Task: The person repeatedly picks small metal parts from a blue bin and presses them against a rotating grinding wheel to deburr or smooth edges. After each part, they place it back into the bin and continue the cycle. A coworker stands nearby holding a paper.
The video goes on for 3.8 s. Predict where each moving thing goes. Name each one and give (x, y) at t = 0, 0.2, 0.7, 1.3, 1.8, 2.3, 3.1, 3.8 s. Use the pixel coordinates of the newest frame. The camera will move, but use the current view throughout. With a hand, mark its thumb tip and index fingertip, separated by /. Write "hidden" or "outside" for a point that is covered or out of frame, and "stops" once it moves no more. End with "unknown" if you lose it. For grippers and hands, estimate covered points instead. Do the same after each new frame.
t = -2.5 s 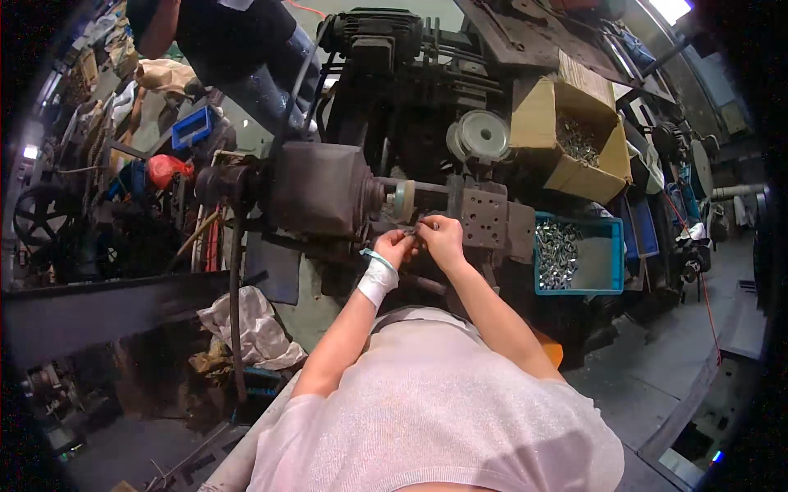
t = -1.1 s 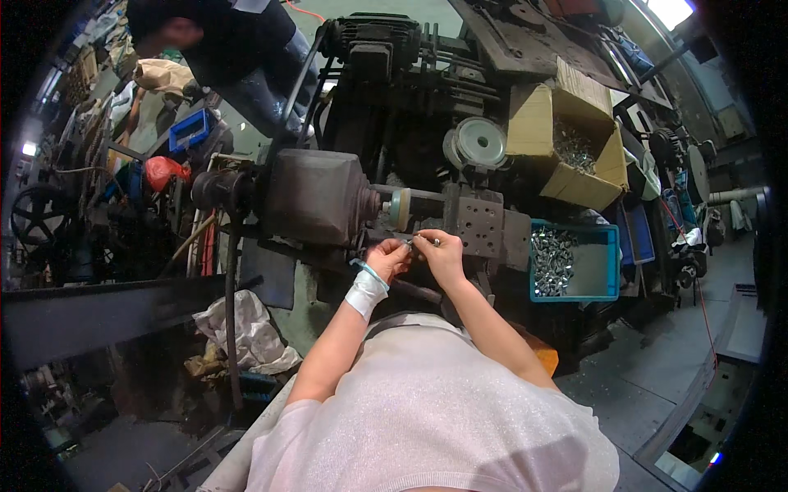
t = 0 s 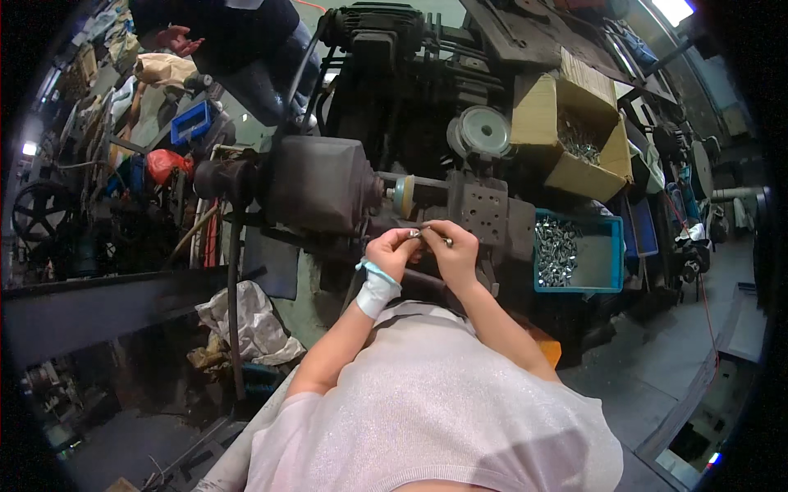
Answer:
small shiny metal part: (416, 232) (422, 245) (541, 194) hidden hidden hidden hidden hidden
left hand: (416, 238)/(418, 235) (419, 249)/(421, 241) (405, 255)/(410, 254) (405, 254)/(409, 256) (423, 261)/(426, 260) (419, 258)/(422, 258) stops
right hand: (428, 232)/(427, 227) (432, 248)/(433, 241) (550, 188)/(544, 189) (563, 242)/(572, 232) (539, 271)/(549, 247) (542, 266)/(554, 252) (546, 262)/(553, 252) (549, 259)/(551, 249)

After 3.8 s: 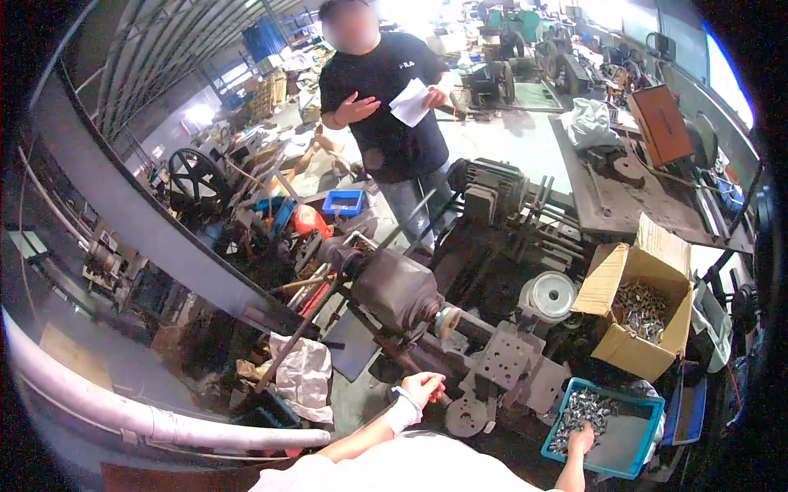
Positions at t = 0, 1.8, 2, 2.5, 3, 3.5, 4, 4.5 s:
handful of small metal parts: hidden (438, 375) (426, 370) (417, 380) (407, 384) (397, 389) (398, 380) (373, 382)
left hand: (438, 377)/(443, 379) (453, 358)/(467, 364) (434, 352)/(443, 353) (423, 358)/(432, 364) (409, 361)/(418, 370) (409, 369)/(418, 378) (406, 362)/(406, 370) (383, 365)/(384, 373)
right hand: (579, 433)/(585, 424) (429, 373)/(436, 363) (412, 370)/(418, 363) (399, 359)/(407, 359) (289, 367)/(305, 354) (208, 371)/(206, 372) (405, 385)/(417, 376) (417, 354)/(423, 361)

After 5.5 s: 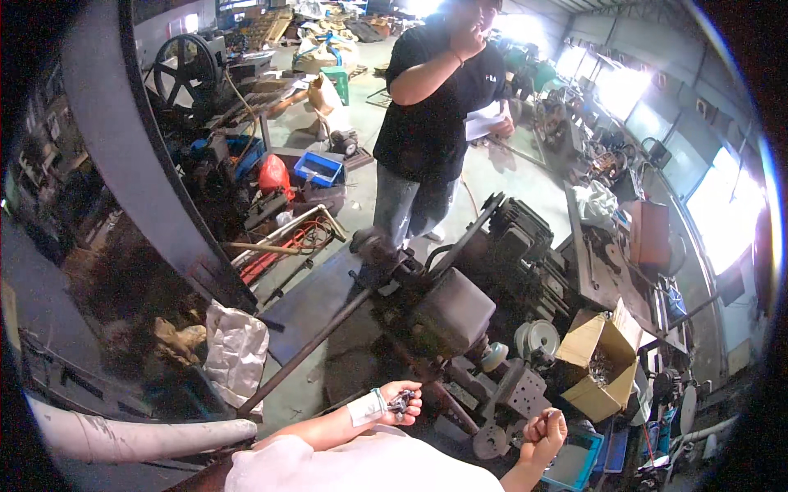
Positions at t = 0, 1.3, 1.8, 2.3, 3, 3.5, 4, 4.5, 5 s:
handful of small metal parts: (400, 401) (397, 402) (408, 403) (400, 398) (403, 401) (418, 411) (433, 416) (438, 415) (439, 407)
left hand: (419, 385)/(414, 395) (419, 385)/(418, 396) (418, 385)/(424, 395) (412, 374)/(420, 390) (415, 384)/(419, 393) (430, 391)/(429, 402) (448, 400)/(451, 403) (458, 404)/(461, 405) (454, 416)/(454, 415)
right hand: (562, 411)/(547, 417) (604, 419)/(591, 417) (594, 428)/(584, 426) (602, 341)/(590, 345) (660, 389)/(656, 389) (521, 404)/(517, 409) (481, 411)/(475, 413) (473, 406)/(470, 401) (462, 413)/(461, 411)

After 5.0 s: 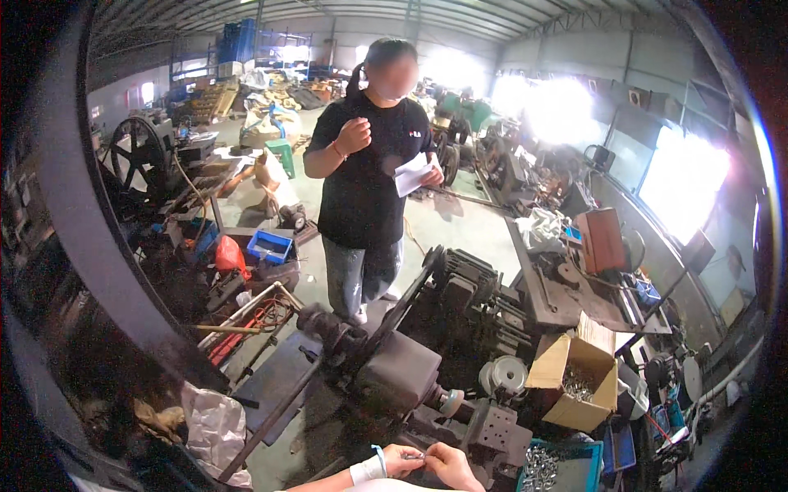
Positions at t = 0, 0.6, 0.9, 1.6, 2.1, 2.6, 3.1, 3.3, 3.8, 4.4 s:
small shiny metal part: (422, 456) (421, 453) (426, 449) (435, 448) (400, 454) (402, 457) (424, 456) (431, 454) (429, 457) (420, 452)
left hand: (423, 463)/(425, 462) (419, 458)/(419, 457) (422, 453)/(422, 451) (433, 452)/(431, 453) (400, 457)/(399, 460) (403, 462)/(401, 464) (423, 461)/(420, 464) (430, 459)/(426, 461) (426, 461)/(422, 464) (411, 458)/(412, 459)
right hand: (430, 459)/(428, 457) (429, 453)/(426, 453) (436, 446)/(432, 445) (446, 442)/(444, 443) (407, 449)/(405, 450) (410, 452)/(409, 453) (432, 453)/(430, 452) (438, 450)/(436, 450) (435, 450)/(433, 453) (518, 411)/(515, 407)

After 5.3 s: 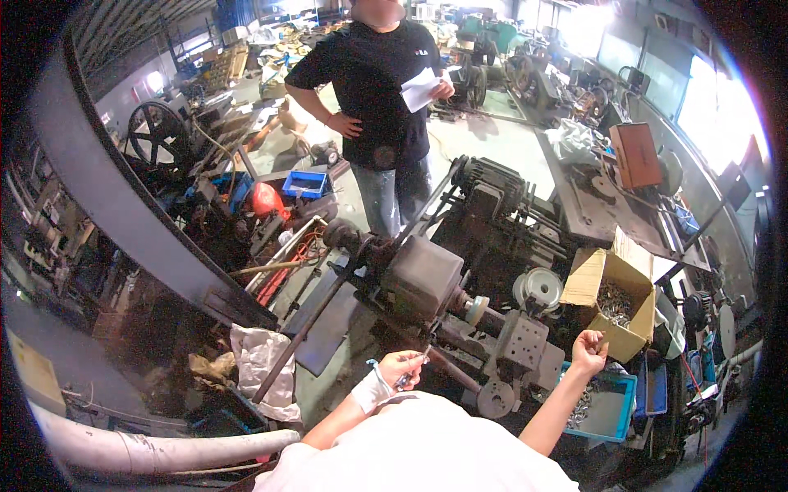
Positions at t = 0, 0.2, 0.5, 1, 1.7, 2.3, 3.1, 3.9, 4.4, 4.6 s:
handful of small metal parts: (403, 380) (404, 380) (405, 380) (415, 376) (451, 359) (454, 341) stops
small shiny metal part: (426, 352) (427, 353) (428, 354) (440, 352) (466, 359) (467, 337) stops
left hand: (420, 358)/(423, 363) (420, 359)/(424, 364) (422, 359)/(425, 363) (434, 359)/(435, 362) (465, 363)/(465, 361) (468, 342)/(464, 343) stops
right hand: (608, 341)/(605, 333) (607, 342)/(603, 334) (603, 340)/(599, 334) (572, 332)/(568, 331) (475, 354)/(474, 355) (474, 333)/(474, 336) stops

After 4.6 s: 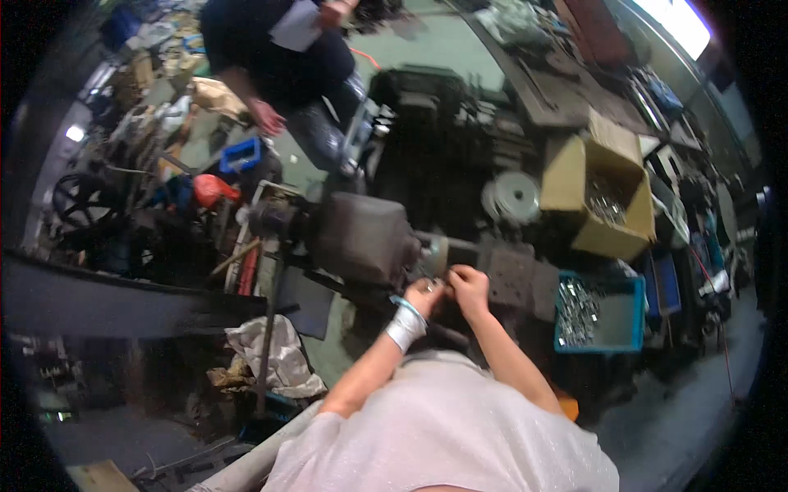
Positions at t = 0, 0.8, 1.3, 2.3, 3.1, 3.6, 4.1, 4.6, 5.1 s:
handful of small metal parts: (430, 288) hidden hidden hidden (425, 315) (424, 289) (427, 302) (429, 316) hidden
small shiny metal part: (445, 282) (442, 302) (444, 296) (442, 273) (444, 286) (439, 282) (440, 278) hidden hidden
left hand: (442, 287)/(441, 289) (433, 296)/(441, 293) (441, 300)/(441, 299) (438, 285)/(438, 282) (433, 288)/(439, 297) (440, 286)/(440, 285) (442, 283)/(441, 284) (426, 284)/(440, 300) (436, 302)/(438, 298)
right hand: (452, 273)/(449, 272) (449, 301)/(451, 299) (450, 291)/(448, 292) (447, 269)/(447, 267) (450, 280)/(447, 277) (448, 275)/(449, 272) (447, 271)/(447, 268) (436, 299)/(438, 296) (447, 289)/(446, 284)

